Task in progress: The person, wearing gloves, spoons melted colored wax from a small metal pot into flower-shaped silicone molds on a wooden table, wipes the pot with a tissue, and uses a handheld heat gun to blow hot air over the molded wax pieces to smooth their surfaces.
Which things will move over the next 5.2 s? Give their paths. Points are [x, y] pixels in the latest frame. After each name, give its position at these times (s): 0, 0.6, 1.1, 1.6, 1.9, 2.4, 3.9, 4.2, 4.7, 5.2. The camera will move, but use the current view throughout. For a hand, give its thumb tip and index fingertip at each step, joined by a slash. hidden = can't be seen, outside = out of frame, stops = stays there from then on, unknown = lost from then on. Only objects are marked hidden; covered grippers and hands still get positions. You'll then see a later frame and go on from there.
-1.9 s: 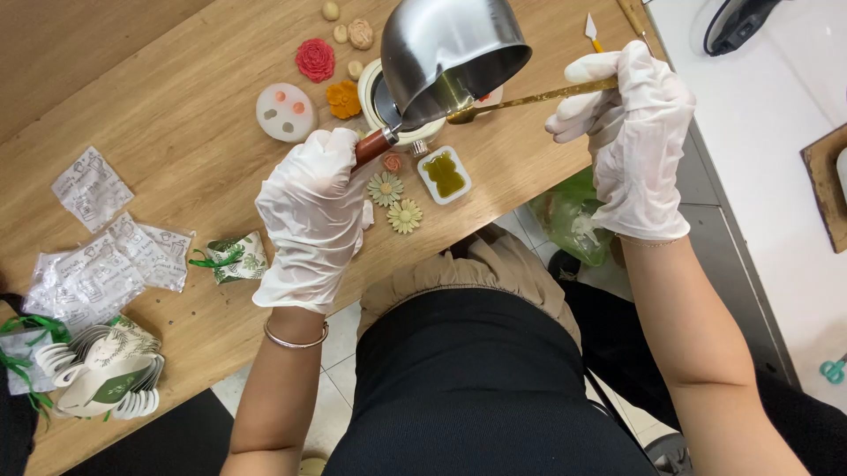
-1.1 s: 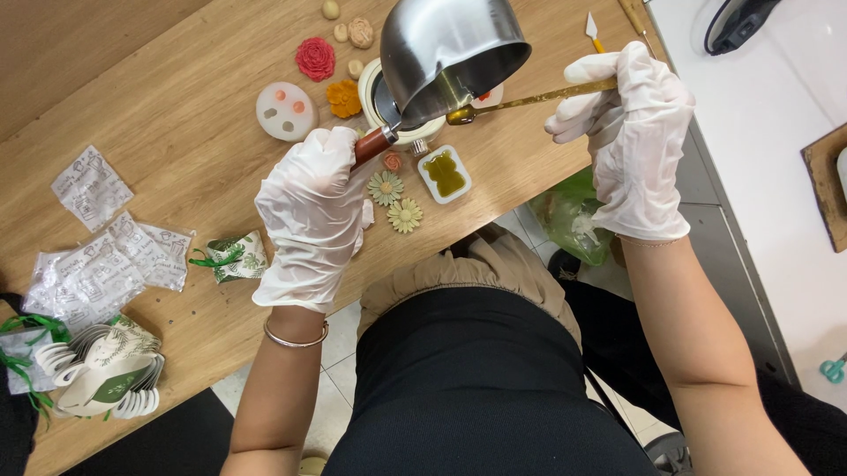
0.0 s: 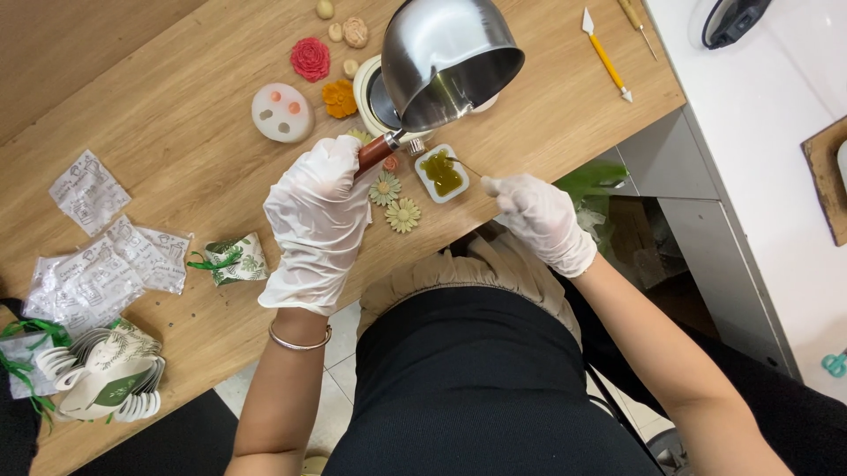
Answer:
long gold spoon: [479, 175] [542, 104] [539, 99] [540, 99] [540, 100] [539, 101] [540, 113] [538, 105] stops
right hand: [496, 200]/[495, 184] [649, 56]/[582, 86] [648, 48]/[579, 86] [650, 54]/[580, 86] [650, 49]/[581, 86] [648, 59]/[580, 89] [640, 66]/[576, 97] [648, 51]/[581, 89] [649, 55]/[583, 84] [650, 58]/[583, 85]

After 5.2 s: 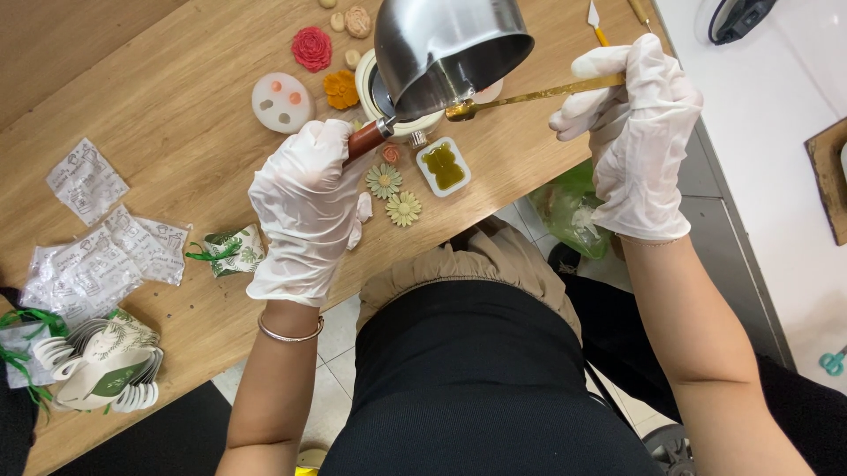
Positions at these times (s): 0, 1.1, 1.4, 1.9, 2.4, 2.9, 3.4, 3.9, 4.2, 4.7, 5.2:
small steel pot with wooden handle: [449, 48] [356, 105] [345, 118] [336, 131] [329, 131] [321, 134] [306, 148] [307, 151] [324, 198] [259, 270] [12, 432]
long gold spoon: [545, 94] [477, 171] [477, 184] [481, 192] [483, 197] [489, 199] [528, 165] [567, 95] [555, 82] stops
left hand: [377, 144]/[350, 146] [337, 194]/[325, 200] [332, 203]/[318, 217] [322, 213]/[309, 221] [316, 216]/[305, 220] [313, 213]/[299, 228] [309, 227]/[294, 242] [340, 225]/[335, 258] [360, 268]/[360, 282] [314, 329]/[319, 343] outside
right hand: [660, 49]/[590, 76] [495, 188]/[490, 173] [491, 212]/[487, 194] [493, 222]/[490, 204] [490, 227]/[490, 207] [491, 227]/[493, 208] [581, 173]/[556, 167] [621, 101]/[596, 99] [600, 86]/[594, 72] [550, 84]/[535, 72] [254, 213]/[238, 197]

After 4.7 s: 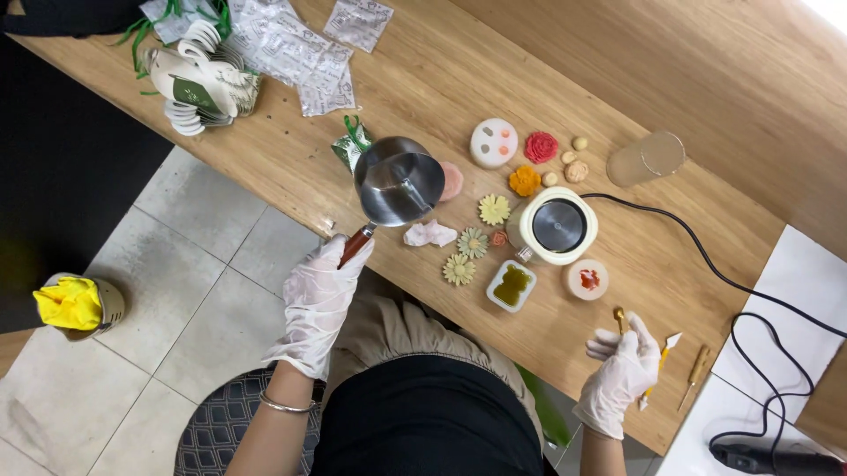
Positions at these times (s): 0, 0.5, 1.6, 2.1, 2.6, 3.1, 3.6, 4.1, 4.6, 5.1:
small steel pot with wooden handle: [398, 181] [173, 39] [383, 39] [485, 122] [522, 83] [537, 91] [541, 143] [530, 147] [536, 157] [533, 156]
crumpled white tissue: [430, 234] [430, 234] [396, 42] [485, 122] [501, 197] [500, 179] [568, 139] [549, 133] [556, 141] [549, 162]
left hand: [369, 246]/[350, 256] [144, 126]/[135, 138] [329, 111]/[303, 108] [432, 185]/[411, 184] [477, 160]/[478, 162] [492, 182]/[478, 172] [490, 202]/[470, 211] [476, 202]/[464, 202] [474, 191]/[459, 189] [464, 185]/[441, 177]
right hand: [633, 334]/[632, 318] [448, 160]/[452, 144] [399, 79]/[381, 40] [476, 117]/[476, 107] [524, 211]/[526, 184] [495, 190]/[509, 177] [546, 150]/[562, 140] [523, 147]/[525, 143] [530, 147]/[537, 143] [528, 175]/[535, 155]

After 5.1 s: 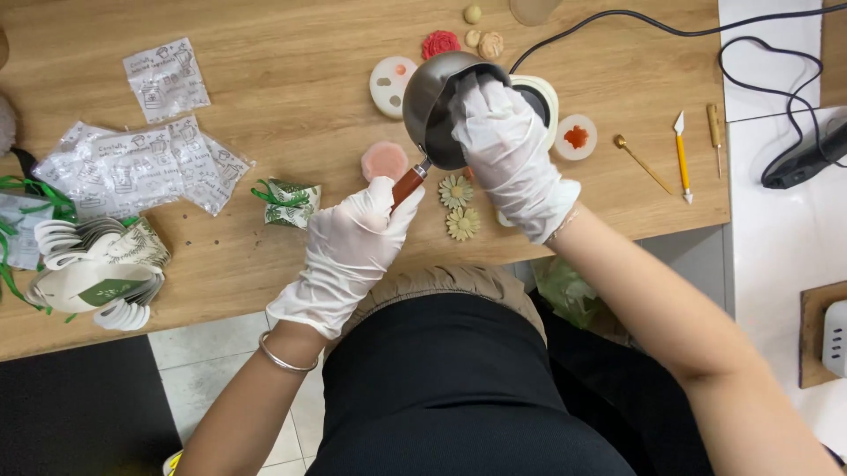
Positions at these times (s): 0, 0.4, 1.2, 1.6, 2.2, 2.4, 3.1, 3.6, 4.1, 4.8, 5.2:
small steel pot with wooden handle: [454, 110] [457, 145] [447, 144] [449, 147] [459, 162] [455, 157] [461, 150] [487, 147] [535, 162] [559, 168] [548, 125]
crumpled white tissue: [468, 93] [468, 128] [535, 156] [575, 146] [445, 141] [442, 164] [480, 166] [622, 203] [630, 195] [563, 162] [691, 157]
left hand: [415, 191]/[388, 201] [421, 211]/[396, 212] [426, 224]/[418, 248] [426, 232]/[418, 260] [439, 239]/[415, 252] [428, 231]/[407, 240] [431, 227]/[408, 235] [452, 232]/[437, 247] [497, 243]/[473, 251] [528, 236]/[506, 238] [529, 191]/[514, 213]
right hand: [460, 124]/[452, 101] [492, 151]/[467, 122] [564, 155]/[530, 151] [588, 162]/[577, 137] [433, 169]/[427, 164] [443, 179]/[440, 172] [497, 171]/[480, 179] [616, 213]/[621, 188] [646, 206]/[646, 189] [572, 164]/[556, 144] [698, 174]/[691, 144]

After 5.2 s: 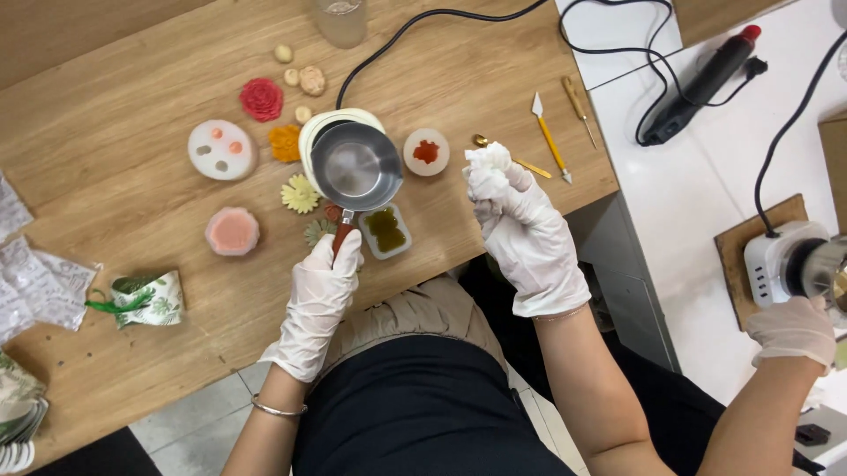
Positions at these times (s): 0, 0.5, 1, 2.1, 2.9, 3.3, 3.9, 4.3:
small steel pot with wooden handle: [356, 165] [335, 153] stops
crumpled white tissue: [487, 172] [536, 195] [576, 223] [544, 331] [580, 297] [561, 290] hidden hidden
left hand: [357, 237]/[357, 259] [352, 227]/[352, 230] [316, 236]/[320, 223] [303, 267]/[310, 261] [372, 201]/[365, 201] [379, 200]/[373, 193] [334, 259]/[335, 260] [278, 324]/[288, 326]
right hand: [494, 190]/[487, 156] [550, 212]/[542, 185] [581, 233]/[573, 201] [545, 346]/[545, 315] [588, 299]/[584, 292] [563, 288]/[564, 289] [563, 264]/[563, 268] [531, 248]/[526, 248]

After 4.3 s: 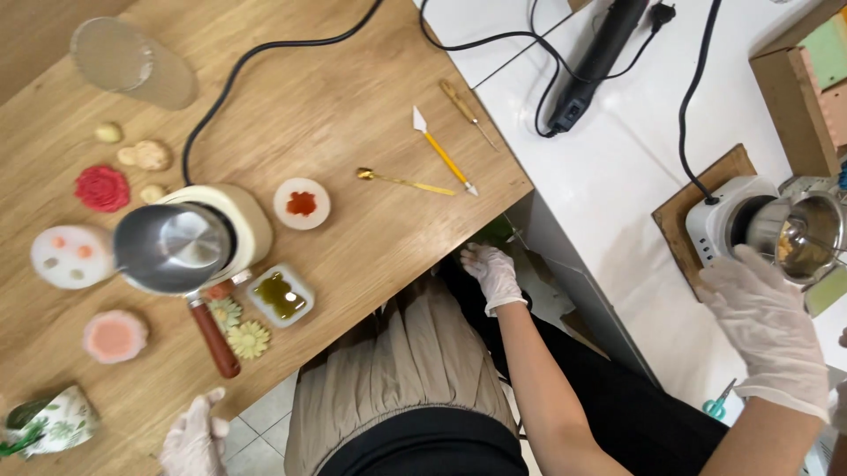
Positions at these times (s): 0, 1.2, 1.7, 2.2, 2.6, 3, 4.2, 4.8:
left hand: [204, 401]/[219, 398] [140, 430]/[161, 412] outside outside outside unknown
right hand: [478, 244]/[474, 243] [156, 392]/[136, 374] [100, 442]/[79, 428] outside outside unknown

